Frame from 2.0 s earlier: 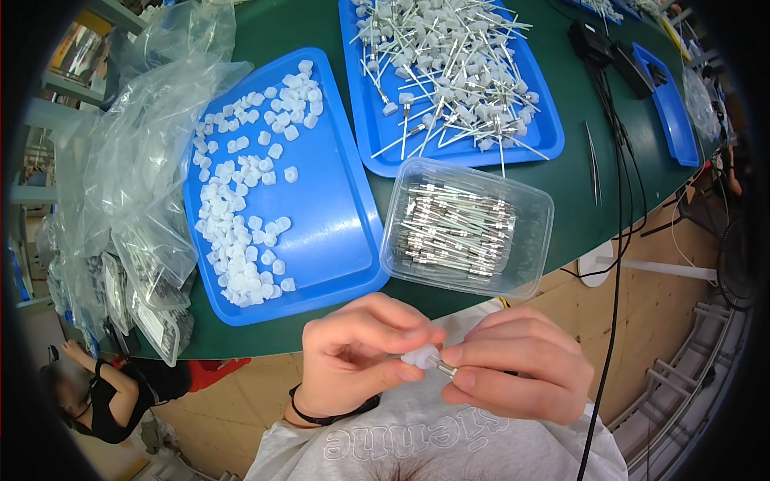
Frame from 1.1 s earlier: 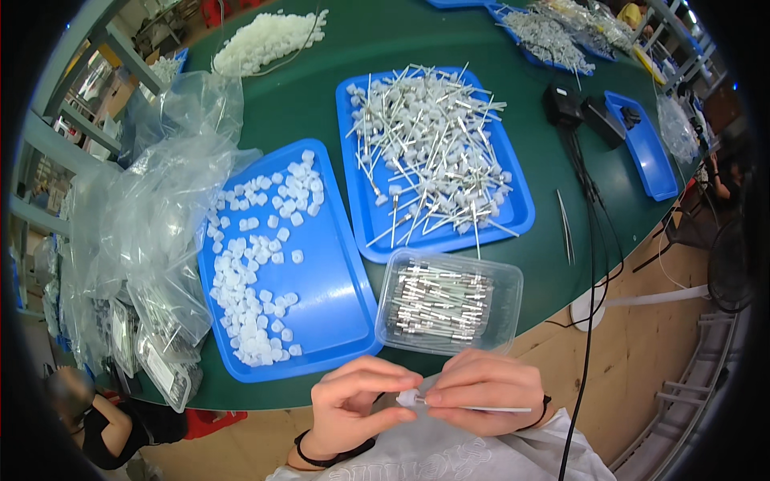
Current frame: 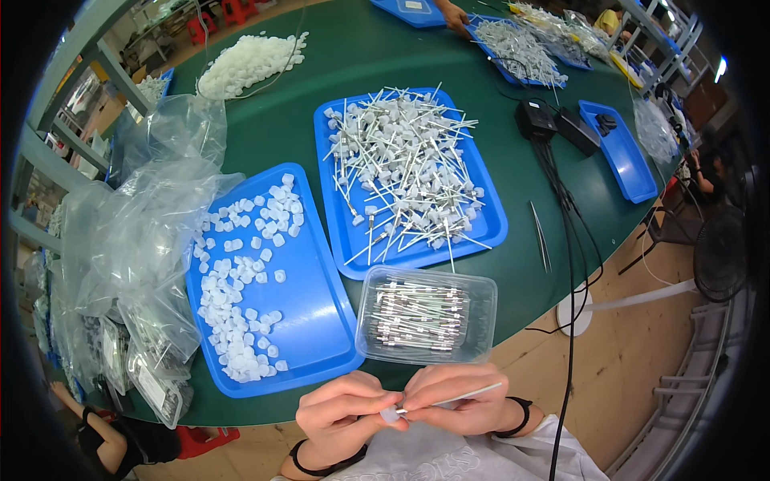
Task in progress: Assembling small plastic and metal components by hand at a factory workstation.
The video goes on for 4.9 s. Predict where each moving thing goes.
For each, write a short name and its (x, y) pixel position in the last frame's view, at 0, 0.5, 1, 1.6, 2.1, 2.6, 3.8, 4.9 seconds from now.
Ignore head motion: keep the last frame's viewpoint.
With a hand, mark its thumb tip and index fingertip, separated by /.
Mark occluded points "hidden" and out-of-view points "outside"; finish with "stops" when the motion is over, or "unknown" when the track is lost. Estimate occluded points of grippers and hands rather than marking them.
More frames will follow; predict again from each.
small white plastic cap: (390, 414) (388, 413) (406, 398) (410, 410) (419, 397) (417, 392) (400, 394) hidden
thin rod with metal collar: (449, 399) (446, 390) (468, 381) (475, 393) (449, 354) (442, 350) (436, 355) hidden
left hand: (404, 414)/(392, 392) (403, 415)/(389, 389) (413, 408)/(397, 373) (413, 415)/(404, 386) (420, 412)/(401, 379) (404, 396)/(402, 376) (399, 394)/(396, 378) (273, 341)/(266, 328)
right hand: (412, 413)/(408, 399) (408, 413)/(404, 394) (426, 404)/(429, 379) (431, 409)/(434, 389) (441, 368)/(424, 370) (436, 359)/(415, 366) (418, 378)/(405, 371) (477, 293)/(479, 275)

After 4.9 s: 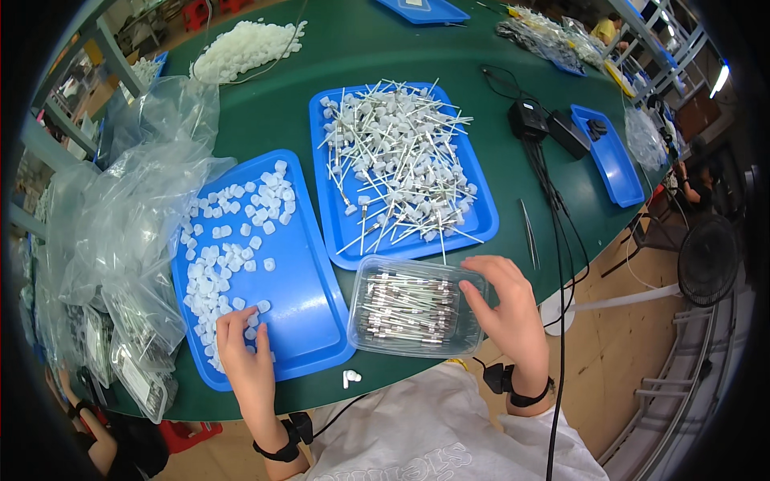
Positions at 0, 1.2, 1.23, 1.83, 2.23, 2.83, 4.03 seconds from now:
thin rod with white cap attached: hidden hidden hidden (456, 20) (456, 20) (456, 20) (473, 21)
left hand: (261, 331)/(254, 318) (256, 331)/(248, 316) (256, 331)/(248, 317) (251, 332)/(244, 318) (285, 356)/(277, 348) (325, 364)/(277, 344) (323, 361)/(288, 344)
right hand: (470, 286)/(472, 267) (458, 231)/(451, 222) (460, 231)/(451, 222) (454, 242)/(449, 228) (540, 100)/(533, 98) (451, 64)/(458, 52) (458, 25)/(462, 21)

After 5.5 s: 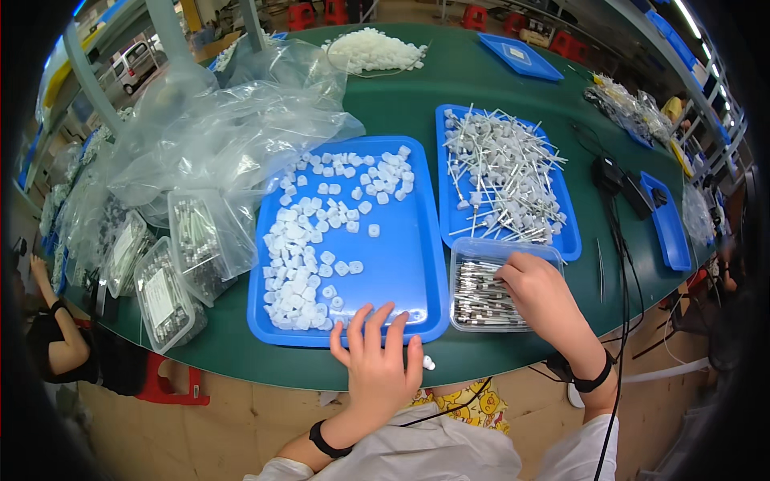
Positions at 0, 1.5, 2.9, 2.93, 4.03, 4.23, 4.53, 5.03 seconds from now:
small white plastic cap: hidden (363, 279) (473, 428) (473, 429) (453, 437) (460, 447) (459, 450) (459, 454)
thin rod with metal collar: hidden (542, 363) (549, 441) (549, 443) (533, 458) (522, 471) (511, 477) (511, 480)
left hand: (410, 342)/(403, 321) (365, 295)/(364, 282) (465, 443)/(474, 413) (464, 444)/(473, 414) (456, 447)/(448, 429) (457, 453)/(449, 442) (457, 457)/(447, 448) (456, 459)/(444, 451)
right hand: (519, 287)/(511, 280) (518, 365)/(528, 357) (517, 445)/(537, 424) (514, 448)/(536, 426) (479, 462)/(513, 448) (470, 468)/(504, 458) (465, 471)/(498, 463) (462, 473)/(498, 466)

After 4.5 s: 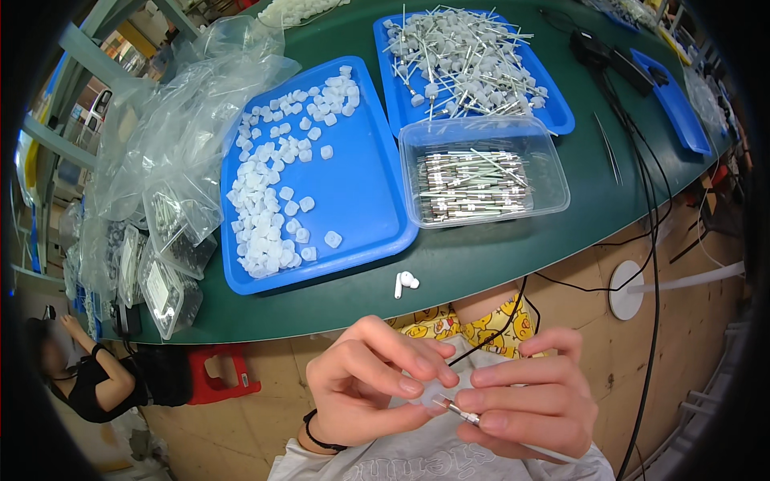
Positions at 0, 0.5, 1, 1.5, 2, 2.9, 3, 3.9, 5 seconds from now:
small white plastic cap: (432, 394) (436, 400) (432, 401) (424, 405) (429, 408) (431, 417) (433, 417) (447, 416) (444, 395)
thin rod with metal collar: (511, 438) (511, 442) (509, 445) (500, 455) (504, 445) (505, 448) (517, 446) (536, 426) (525, 396)
left hand: (438, 404)/(406, 393) (438, 407)/(407, 397) (434, 411)/(402, 398) (428, 416)/(393, 401) (430, 414)/(401, 404) (428, 414)/(405, 411) (428, 409)/(410, 413) (450, 415)/(436, 411) (446, 415)/(443, 376)
right hand: (451, 424)/(483, 418) (447, 428)/(483, 423) (444, 432)/(476, 428) (440, 435)/(475, 433) (444, 436)/(479, 428) (441, 441)/(475, 429) (443, 438)/(481, 428) (455, 432)/(500, 422) (465, 409)/(483, 394)

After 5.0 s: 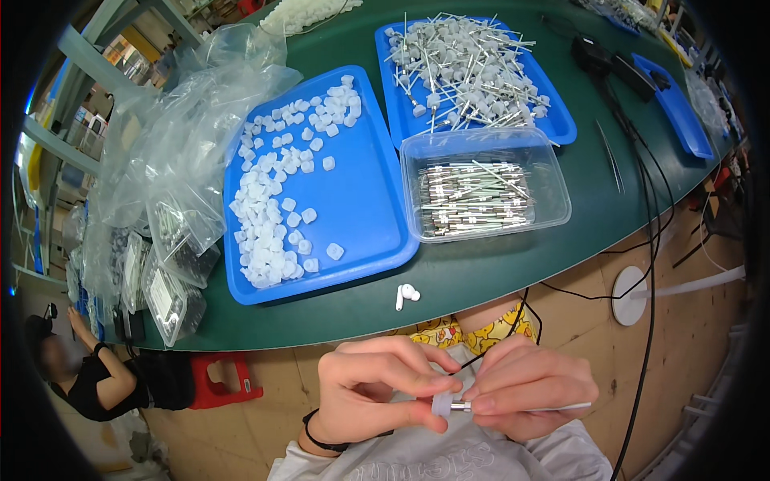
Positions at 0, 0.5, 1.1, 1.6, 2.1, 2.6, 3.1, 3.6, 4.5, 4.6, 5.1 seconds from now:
small white plastic cap: (442, 405) (440, 405) (481, 389) (464, 383) (463, 369) (500, 192) hidden hidden hidden hidden hidden
thin rod with metal collar: (520, 408) (516, 404) (518, 334) (497, 330) (486, 320) (562, 189) hidden hidden hidden hidden hidden
small white plastic cap: (334, 251) (334, 251) (334, 251) (334, 251) (334, 251) (334, 251) (334, 251) (337, 244) (416, 357) (421, 360) (441, 371)
thin rod with metal collar: hidden hidden hidden hidden hidden hidden (494, 176) (540, 167) (532, 349) (530, 351) (537, 387)
left hand: (443, 424)/(440, 387) (448, 421)/(439, 387) (475, 420)/(455, 382) (470, 400)/(451, 362) (444, 368)/(441, 349) (342, 271)/(336, 255) (325, 245)/(320, 224) (329, 248)/(326, 235) (420, 379)/(393, 312) (423, 383)/(405, 330) (439, 399)/(427, 358)
right hand: (462, 419)/(478, 405) (459, 416)/(471, 400) (498, 361)/(496, 340) (486, 344)/(479, 339) (479, 329)/(468, 327) (526, 199)/(527, 179) (525, 189)/(521, 176) (543, 197)/(544, 174) (479, 369)/(499, 335) (479, 371)/(495, 339) (474, 406)/(499, 370)

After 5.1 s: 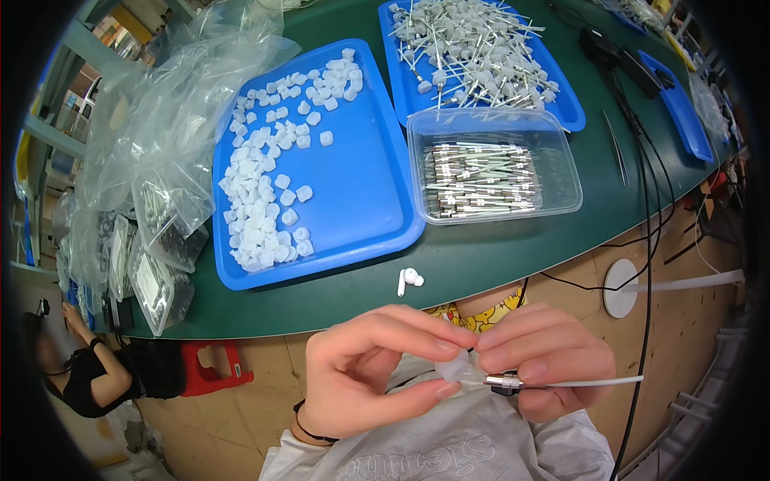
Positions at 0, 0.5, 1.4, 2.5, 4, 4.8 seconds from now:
small white plastic cap: (454, 367) (445, 380) (447, 380) (457, 406) (469, 393) (466, 394)
thin rod with metal collar: (559, 384) (519, 422) (524, 427) (541, 417) (545, 369) (537, 362)
left hand: (450, 396)/(441, 354) (454, 397)/(418, 371) (450, 397)/(412, 370) (452, 411)/(455, 398) (477, 404)/(471, 374) (480, 396)/(471, 367)
right hand: (491, 404)/(522, 367) (467, 429)/(501, 397) (458, 424)/(494, 392) (471, 431)/(503, 396) (473, 405)/(498, 370) (474, 388)/(487, 363)

